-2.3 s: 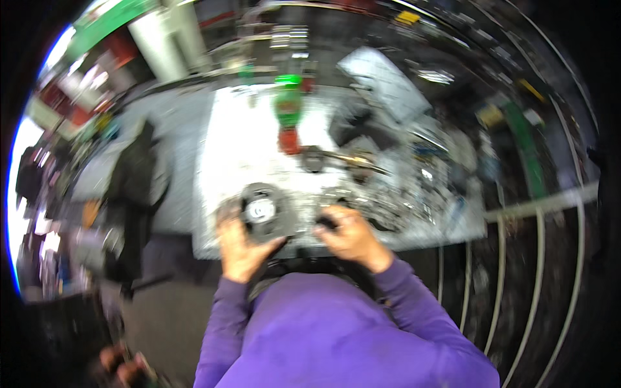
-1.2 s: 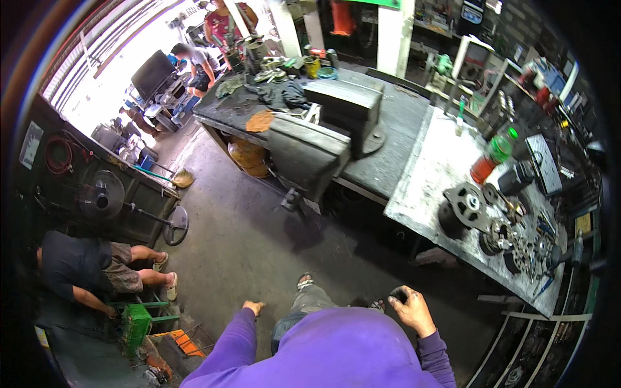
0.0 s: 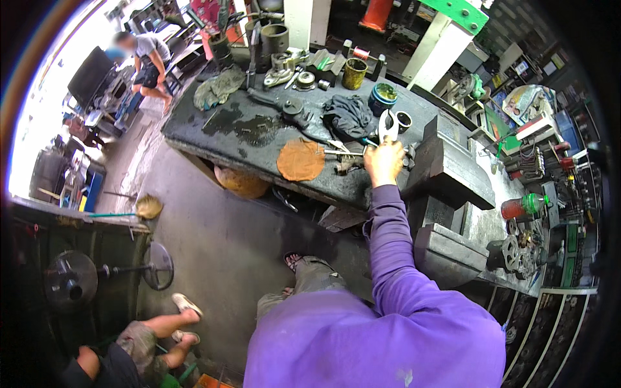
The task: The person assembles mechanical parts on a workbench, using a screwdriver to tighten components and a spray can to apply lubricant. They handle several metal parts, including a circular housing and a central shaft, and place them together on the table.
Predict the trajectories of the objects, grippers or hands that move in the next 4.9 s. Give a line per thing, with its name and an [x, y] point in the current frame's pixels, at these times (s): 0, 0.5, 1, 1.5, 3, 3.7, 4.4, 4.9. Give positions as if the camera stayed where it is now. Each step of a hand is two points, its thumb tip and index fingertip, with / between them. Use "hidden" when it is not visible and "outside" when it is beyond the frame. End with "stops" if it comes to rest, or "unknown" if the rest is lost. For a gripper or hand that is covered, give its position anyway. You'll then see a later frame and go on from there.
ball-peen hammer: hidden [402, 154] [387, 163] [381, 177] [476, 330] [532, 259] [523, 257] [523, 256]
large silver pliers: [388, 129] [377, 130] [357, 126] [357, 126] [357, 126] hidden hidden hidden
left hand: [238, 330]/[236, 330] [219, 312]/[218, 312] [212, 311]/[211, 311] [227, 324]/[225, 323] [457, 326]/[459, 316] [495, 270]/[507, 235] stops
right hand: [371, 148]/[387, 140] [360, 136]/[368, 136] [385, 173]/[393, 167] [376, 159]/[373, 162] [467, 335]/[462, 328] [528, 262]/[528, 264] [517, 260]/[521, 261] [517, 260]/[521, 260]

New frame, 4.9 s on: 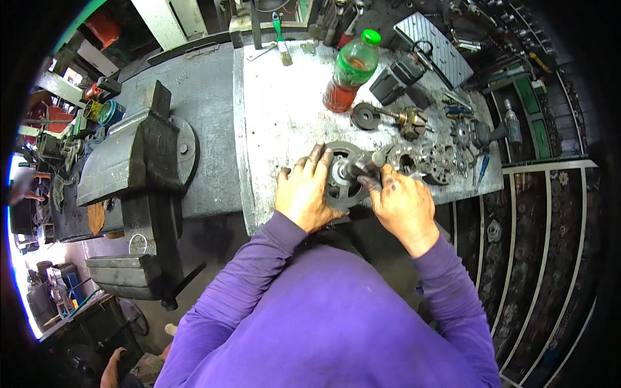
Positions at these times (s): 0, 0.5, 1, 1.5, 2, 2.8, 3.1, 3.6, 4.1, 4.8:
round spoked alternator front housing: [342, 175] [341, 174] [342, 174] [341, 174] [340, 174] [335, 177] [342, 175] [354, 165] [278, 220] [254, 225]
ball-peen hammer: [373, 170] [371, 167] [372, 174] [364, 167] [363, 166] [484, 201] [487, 177] [487, 169] [493, 179] [493, 179]
left hand: [339, 211]/[326, 150] [340, 209]/[326, 147] [342, 209]/[327, 148] [340, 211]/[326, 151] [337, 211]/[326, 149] [313, 216]/[312, 150] [326, 211]/[326, 149] [344, 197]/[325, 127] [276, 257]/[249, 205] [254, 249]/[245, 203]
right hand: [363, 181]/[383, 174] [363, 175]/[381, 167] [361, 181]/[381, 176] [362, 181]/[379, 176] [363, 178]/[379, 171] [488, 205]/[487, 205] [490, 181]/[491, 182] [484, 166]/[487, 164] [339, 184]/[334, 181] [328, 177]/[329, 176]

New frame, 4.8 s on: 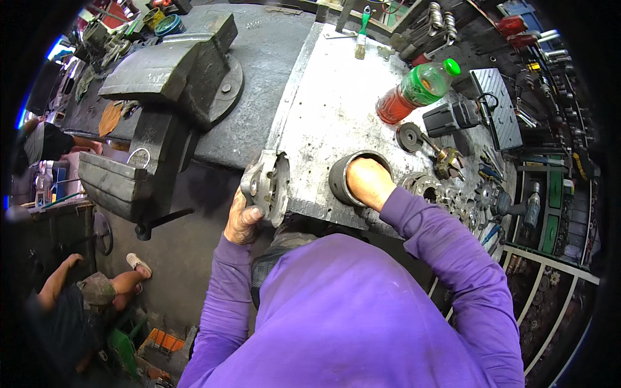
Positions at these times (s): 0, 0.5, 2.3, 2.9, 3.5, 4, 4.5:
round spoked alternator front housing: [267, 188] [271, 184] [258, 146] [352, 179] [382, 208] [354, 189] [332, 181]
small ball bearing: hidden [358, 188] hidden [461, 230] stops
square bearing retainer plate: [471, 222] [471, 222] [471, 222] [471, 222] [465, 217] [371, 193] [344, 189]
left hand: [256, 212]/[264, 165] [260, 209]/[269, 159] [228, 162]/[250, 131] [299, 211]/[367, 152] [366, 214]/[382, 183] [359, 199]/[354, 180] [325, 185]/[330, 167]
right hand: [351, 177]/[352, 177] [393, 180]/[396, 172] [363, 183]/[368, 179] [446, 237]/[454, 230] [463, 223]/[471, 215] [475, 216]/[477, 206] [438, 219]/[444, 211]

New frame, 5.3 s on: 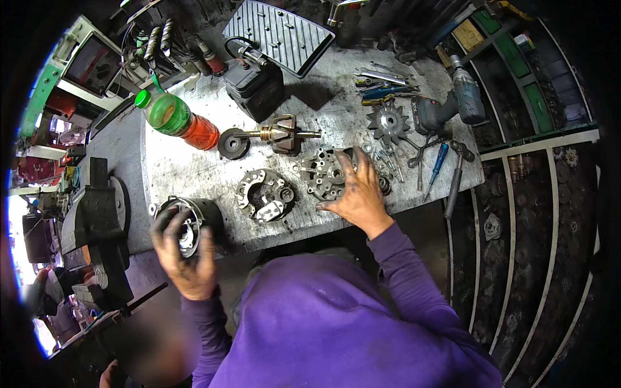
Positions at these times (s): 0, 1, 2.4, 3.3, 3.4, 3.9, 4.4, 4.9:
perforated alternator rear housing: [332, 176] [348, 214] [340, 257] [324, 250] [324, 247] [331, 245] [329, 241] [350, 226]
left hand: [199, 231]/[184, 212] [286, 281]/[275, 253] [315, 284]/[316, 245] [328, 288]/[293, 232] [329, 286]/[295, 231] [336, 288]/[308, 230] [337, 284]/[307, 227] [337, 259]/[347, 216]
right hand: [325, 204]/[342, 151] [385, 202]/[336, 194] [380, 235]/[371, 226] [344, 268]/[333, 240] [345, 267]/[335, 240] [348, 265]/[339, 256] [347, 260]/[340, 250] [364, 255]/[359, 239]

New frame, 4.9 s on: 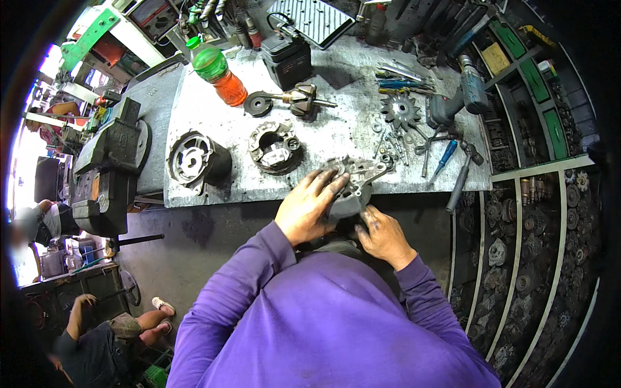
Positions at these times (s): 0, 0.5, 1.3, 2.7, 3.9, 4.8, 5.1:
ball-peen hammer: [462, 176] [462, 176] [468, 171] [462, 182] [408, 250] [366, 236] [354, 240]
perforated alternator rear housing: [347, 186] [339, 163] stops
left hand: [330, 222]/[346, 173] [329, 208]/[324, 160] [344, 196]/[332, 148] [341, 181]/[328, 136] [281, 170]/[270, 142] [163, 224]/[146, 213] [117, 257]/[103, 252]
right hand: [359, 228]/[357, 210] [409, 224]/[409, 214] [457, 187]/[475, 184] [456, 186]/[461, 187] [399, 250]/[403, 255] [362, 245]/[371, 245] [351, 255]/[360, 252]

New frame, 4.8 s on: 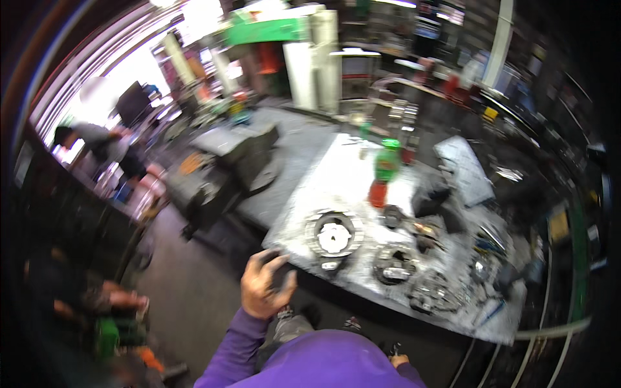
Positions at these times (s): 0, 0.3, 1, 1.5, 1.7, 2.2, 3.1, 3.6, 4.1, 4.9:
ball-peen hammer: [396, 351] [385, 351] [333, 321] [295, 322] [263, 320] [245, 311] [245, 311] [245, 306] [259, 307] [267, 320]
left hand: [290, 275]/[284, 258] [207, 262]/[197, 247] [158, 211]/[153, 203] [176, 212]/[175, 208] [184, 228]/[183, 224] [191, 238]/[194, 234] [194, 233]/[196, 231] [190, 248]/[189, 247] [193, 284]/[190, 282] [198, 271]/[195, 271]
right hand: [389, 358]/[394, 360] [373, 361]/[381, 362] [331, 333]/[337, 334] [288, 332]/[291, 337] [257, 327]/[259, 332] [235, 315]/[241, 322] [236, 316]/[243, 322] [238, 314]/[241, 318] [251, 315]/[261, 320] [260, 327]/[269, 331]

